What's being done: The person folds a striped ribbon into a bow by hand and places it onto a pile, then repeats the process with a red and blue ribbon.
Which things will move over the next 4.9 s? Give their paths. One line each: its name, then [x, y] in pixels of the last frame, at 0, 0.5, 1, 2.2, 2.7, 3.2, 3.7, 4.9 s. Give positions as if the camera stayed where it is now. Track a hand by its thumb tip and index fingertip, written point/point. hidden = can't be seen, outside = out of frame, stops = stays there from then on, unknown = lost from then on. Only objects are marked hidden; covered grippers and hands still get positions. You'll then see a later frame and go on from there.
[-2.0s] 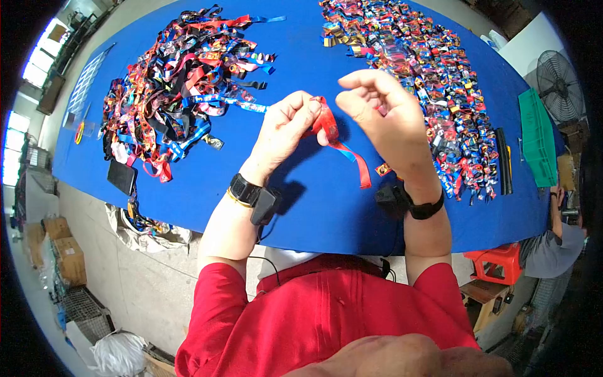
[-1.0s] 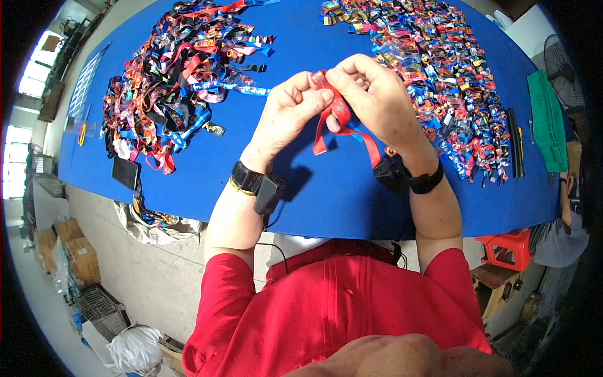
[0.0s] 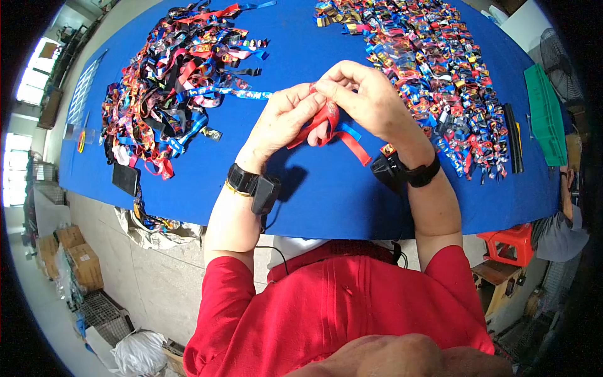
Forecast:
red patterned ribbon: [328, 113] [312, 95] [300, 83] [315, 101] [310, 98] [315, 94] [321, 105] [326, 106]
left hand: [322, 97]/[330, 109] [300, 79]/[310, 85] [270, 65]/[281, 69] [303, 89]/[298, 93] [301, 83]/[307, 86] [305, 80]/[314, 88] [316, 92]/[325, 94] [328, 98]/[333, 102]
right hand: [323, 86]/[326, 91] [322, 83]/[313, 89] [322, 106]/[323, 103] [337, 79]/[327, 73] [330, 75]/[325, 67] [334, 72]/[334, 59] [327, 84]/[326, 76] [326, 80]/[330, 77]

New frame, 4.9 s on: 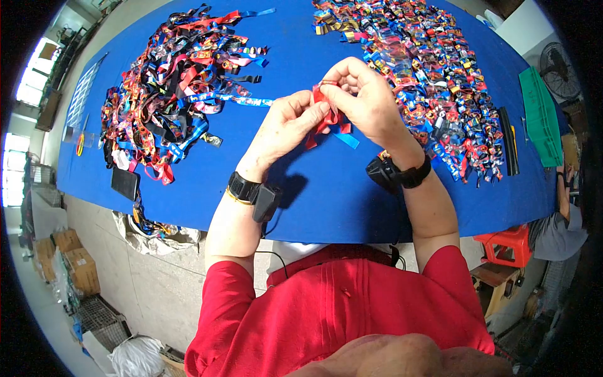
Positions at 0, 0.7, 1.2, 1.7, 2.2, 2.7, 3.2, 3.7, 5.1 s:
red patterned ribbon: [326, 113] [313, 104] [312, 104] [308, 99] [307, 103] [310, 98] [311, 99] [311, 103] [318, 99]
left hand: [328, 106]/[332, 109] [299, 86]/[308, 86] [300, 86]/[307, 87] [292, 83]/[300, 84] [304, 86]/[310, 91] [308, 91]/[310, 87] [308, 92]/[299, 93] [303, 90]/[301, 88] [319, 105]/[316, 101]
right hand: [326, 89]/[330, 85] [334, 75]/[338, 62] [334, 77]/[341, 59] [331, 80]/[340, 62] [329, 84]/[336, 62] [327, 89]/[331, 67] [328, 90]/[330, 69] [327, 91]/[330, 72] [329, 81]/[329, 78]

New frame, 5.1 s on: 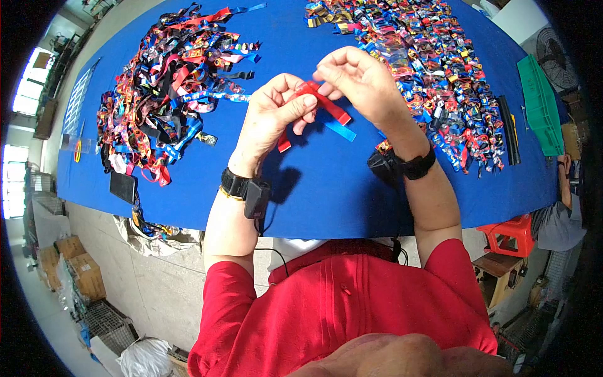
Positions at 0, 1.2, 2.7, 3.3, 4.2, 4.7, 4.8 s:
left hand: [311, 99]/[308, 94] [302, 93]/[292, 90] [305, 85]/[302, 90] [303, 83]/[304, 87] [306, 87]/[301, 84] stops
right hand: [321, 73]/[321, 70] [320, 96]/[320, 93] [321, 79]/[320, 85] [320, 76]/[322, 81] [318, 97]/[313, 82] [317, 84]/[313, 83] [319, 82]/[316, 82]

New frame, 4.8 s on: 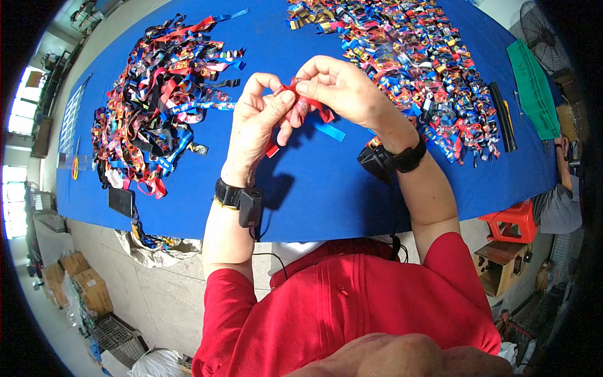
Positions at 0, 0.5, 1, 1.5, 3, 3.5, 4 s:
left hand: [288, 92]/[281, 89] [283, 89]/[285, 93] [288, 100]/[273, 98] [298, 109]/[277, 105] [299, 99]/[281, 101] [298, 96]/[280, 103] [293, 96]/[280, 103]
right hand: [300, 85]/[298, 85] [298, 97]/[295, 89] [308, 108]/[299, 92] [308, 105]/[299, 92] [306, 98]/[315, 93] [305, 99]/[315, 95] [301, 99]/[308, 96]

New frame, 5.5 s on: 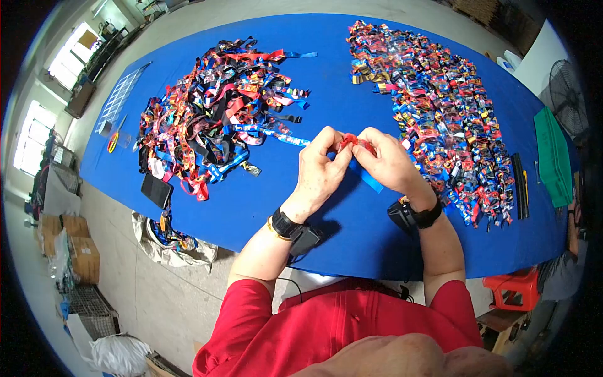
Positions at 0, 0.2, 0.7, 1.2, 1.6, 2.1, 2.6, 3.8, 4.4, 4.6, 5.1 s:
red patterned ribbon: [351, 140] [350, 141] [352, 141] [347, 141] [349, 140] [349, 140] [348, 139] [359, 149] [358, 149] [360, 149] [360, 144]
left hand: [350, 145]/[343, 148] [349, 144]/[345, 145] [351, 148]/[347, 148] [348, 146]/[342, 148] [349, 144]/[340, 150] [351, 145]/[340, 151] [346, 145]/[341, 149] [360, 154]/[352, 154] [357, 150]/[350, 152] [357, 151]/[350, 152] [359, 150]/[356, 150]
right hand: [355, 147]/[363, 150] [355, 148]/[362, 150] [357, 149]/[362, 146] [353, 150]/[361, 151] [352, 149]/[359, 151] [355, 150]/[358, 151] [351, 144]/[353, 154] [360, 137]/[361, 143] [364, 139]/[356, 142] [365, 137]/[359, 140] [364, 134]/[366, 138]

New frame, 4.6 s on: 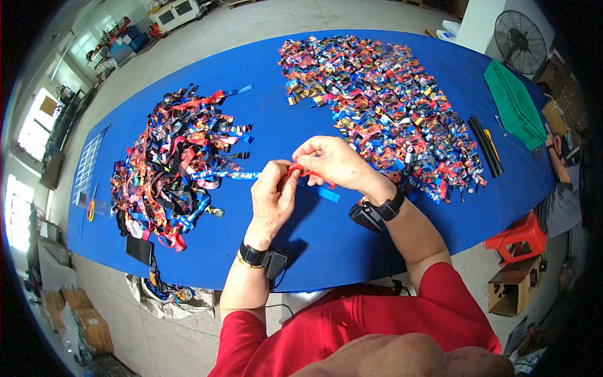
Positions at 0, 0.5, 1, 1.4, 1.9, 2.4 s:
red patterned ribbon: [298, 170] [297, 165] [299, 163] [285, 161] [287, 163] [283, 173]
left hand: [296, 172]/[289, 175] [298, 171]/[293, 172] [290, 176]/[287, 173] [274, 160]/[273, 161] [270, 157]/[286, 148] [291, 169]/[289, 167]
right hand: [299, 158]/[296, 161] [298, 154]/[302, 157] [305, 141]/[307, 142] [302, 147]/[301, 143] [297, 149]/[300, 140] [296, 155]/[298, 142]

